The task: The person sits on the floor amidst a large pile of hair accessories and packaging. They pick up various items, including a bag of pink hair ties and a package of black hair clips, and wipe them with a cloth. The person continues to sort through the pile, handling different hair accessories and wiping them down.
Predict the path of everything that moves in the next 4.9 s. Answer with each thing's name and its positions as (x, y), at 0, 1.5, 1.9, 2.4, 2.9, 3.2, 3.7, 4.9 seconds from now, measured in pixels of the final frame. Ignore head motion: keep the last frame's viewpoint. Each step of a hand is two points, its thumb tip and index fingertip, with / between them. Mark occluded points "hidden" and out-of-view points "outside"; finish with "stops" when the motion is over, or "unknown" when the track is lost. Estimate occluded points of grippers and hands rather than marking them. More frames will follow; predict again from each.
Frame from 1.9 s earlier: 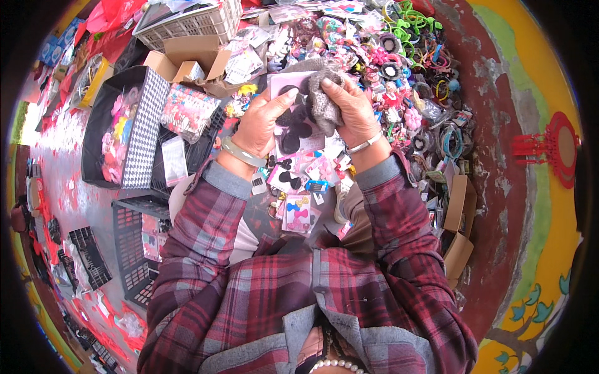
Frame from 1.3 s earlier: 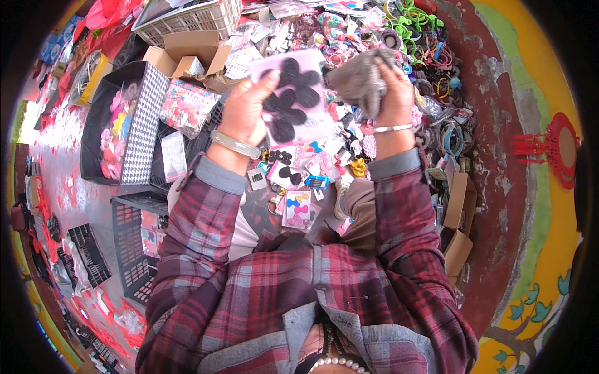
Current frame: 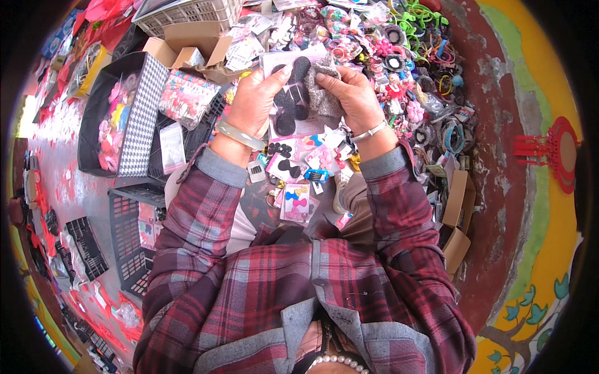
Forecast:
gray wiping cloth: (324, 93) (359, 57) (278, 81) (268, 128) (320, 172) (315, 169) (328, 169) (307, 181)
pale pink package of black flower hair clips: (292, 92) (288, 91) (280, 60) (237, 57) (161, 100) (124, 226) (152, 274) (150, 260)
left hand: (285, 68)/(293, 62) (268, 60)/(277, 58) (260, 63)/(273, 62) (203, 56)/(216, 48) (130, 124)/(133, 118) (118, 235)/(117, 232) (157, 281)/(158, 277) (143, 253)/(146, 252)
right hand: (321, 74)/(316, 70) (367, 46)/(360, 36) (288, 102)/(280, 76) (288, 134)/(269, 119) (327, 156)/(318, 143) (320, 156)/(313, 147) (329, 154)/(324, 147) (312, 167)/(304, 159)

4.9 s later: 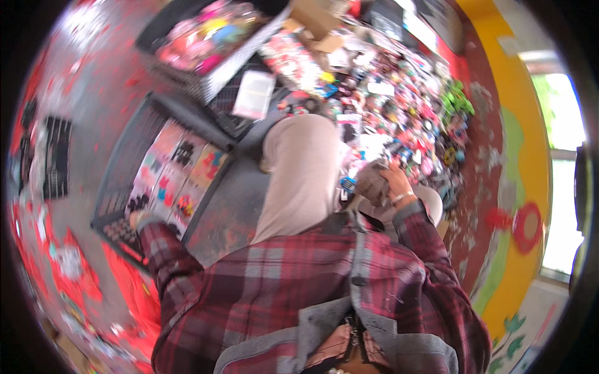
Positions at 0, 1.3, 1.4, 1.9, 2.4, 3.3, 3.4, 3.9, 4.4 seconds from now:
gray wiping cloth: (373, 182) (449, 173) (448, 175) (444, 169) (434, 165) (446, 126) (441, 125) (444, 122) (433, 121)
pink-edged package of black bow hair clips: (348, 130) (348, 130) (348, 130) (347, 120) (351, 128) (443, 121) (443, 117) (429, 151) (428, 131)
left hand: (130, 190)/(133, 191) (347, 132)/(348, 131) (348, 134)/(348, 132) (348, 134)/(349, 132) (342, 135)/(343, 134) (431, 99)/(443, 119) (428, 98)/(441, 117) (436, 124)/(438, 129) (423, 110)/(434, 121)
right hand: (383, 173)/(377, 165) (462, 177)/(458, 163) (461, 179)/(457, 165) (455, 170)/(450, 157) (446, 165)/(442, 153) (431, 155)/(438, 136) (427, 154)/(432, 135) (439, 132)/(446, 122) (423, 139)/(430, 123)

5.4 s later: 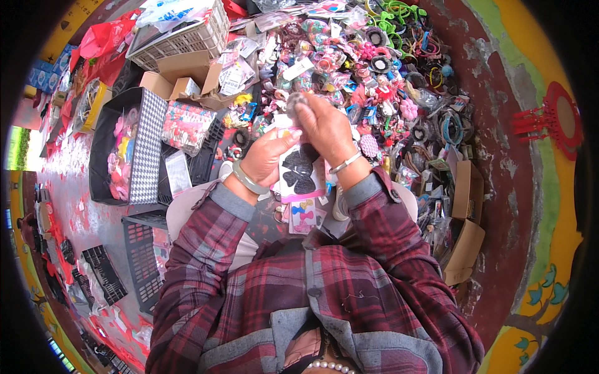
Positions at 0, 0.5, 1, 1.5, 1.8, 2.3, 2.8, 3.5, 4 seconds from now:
gray wiping cloth: (296, 103) (265, 109) (313, 112) (308, 134) (291, 109) (323, 102) (280, 94) (274, 99) (321, 94)
pink-edged package of black bow hair clips: (300, 164) (269, 99) (255, 107) (265, 112) (275, 97) (246, 106) (285, 148) (282, 155) (266, 114)
left hand: (292, 130)/(308, 123) (251, 104)/(270, 95) (216, 92)/(234, 73) (233, 93)/(249, 77) (239, 101)/(256, 94) (244, 96)/(261, 82) (255, 104)/(292, 97) (253, 107)/(287, 99) (249, 100)/(272, 93)
right hand: (302, 107)/(305, 99) (271, 145)/(267, 118) (324, 102)/(316, 100) (300, 119)/(294, 105) (298, 125)/(295, 105) (331, 102)/(322, 84) (277, 128)/(280, 96) (277, 132)/(275, 104) (331, 89)/(332, 77)

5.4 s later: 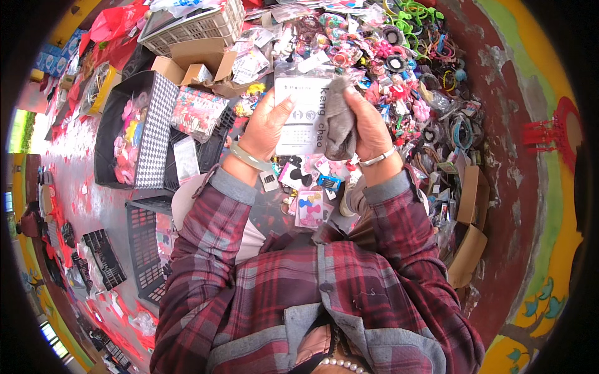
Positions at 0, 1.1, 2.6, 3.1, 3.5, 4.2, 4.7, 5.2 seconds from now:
gray wiping cloth: (339, 120) (323, 126) (370, 109) (335, 131) (343, 123) (305, 126) (307, 106) (309, 91)
pink-edged package of black bow hair clips: (301, 112) (298, 156) (289, 133) (297, 137) (288, 118) (284, 110) (293, 111) (301, 130)
left hand: (291, 97)/(301, 86) (304, 142)/(304, 140) (284, 118)/(293, 114) (298, 126)/(307, 122) (279, 103)/(283, 88) (267, 103)/(291, 91) (268, 95)/(304, 87) (280, 104)/(309, 100)
right hand: (352, 89)/(336, 84) (319, 137)/(315, 124) (372, 89)/(369, 81) (327, 112)/(327, 100) (343, 98)/(340, 91) (312, 116)/(308, 100) (310, 107)/(313, 81) (307, 102)/(313, 77)

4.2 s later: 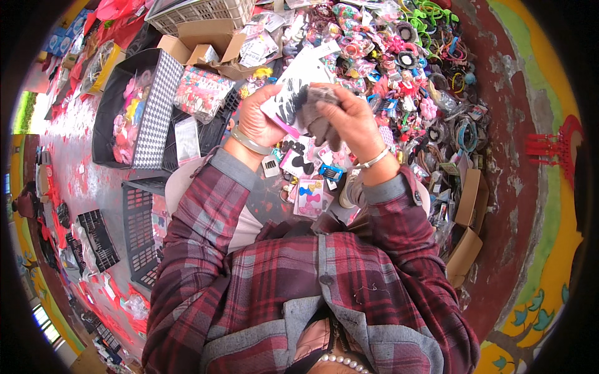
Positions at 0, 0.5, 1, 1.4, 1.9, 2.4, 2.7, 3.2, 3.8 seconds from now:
gray wiping cloth: (316, 112) (321, 91) (323, 77) (286, 108) (362, 93) (356, 99) (364, 93) (362, 115) (356, 143)
pink-edged package of black bow hair clips: (297, 93) (306, 96) (312, 116) (317, 83) (305, 95) (321, 109) (321, 113) (123, 179) (165, 260)
left hand: (279, 85)/(304, 76) (281, 77)/(319, 72) (292, 87)/(322, 86) (268, 79)/(305, 77) (289, 96)/(301, 77) (314, 110)/(325, 96) (311, 108)/(322, 100) (117, 191)/(116, 181) (167, 270)/(167, 268)
right hand: (325, 102)/(322, 85) (324, 93)/(329, 67) (320, 87)/(329, 63) (291, 120)/(286, 92) (386, 71)/(370, 65) (353, 81)/(357, 66) (374, 76)/(379, 65) (360, 86)/(357, 84) (348, 118)/(346, 120)

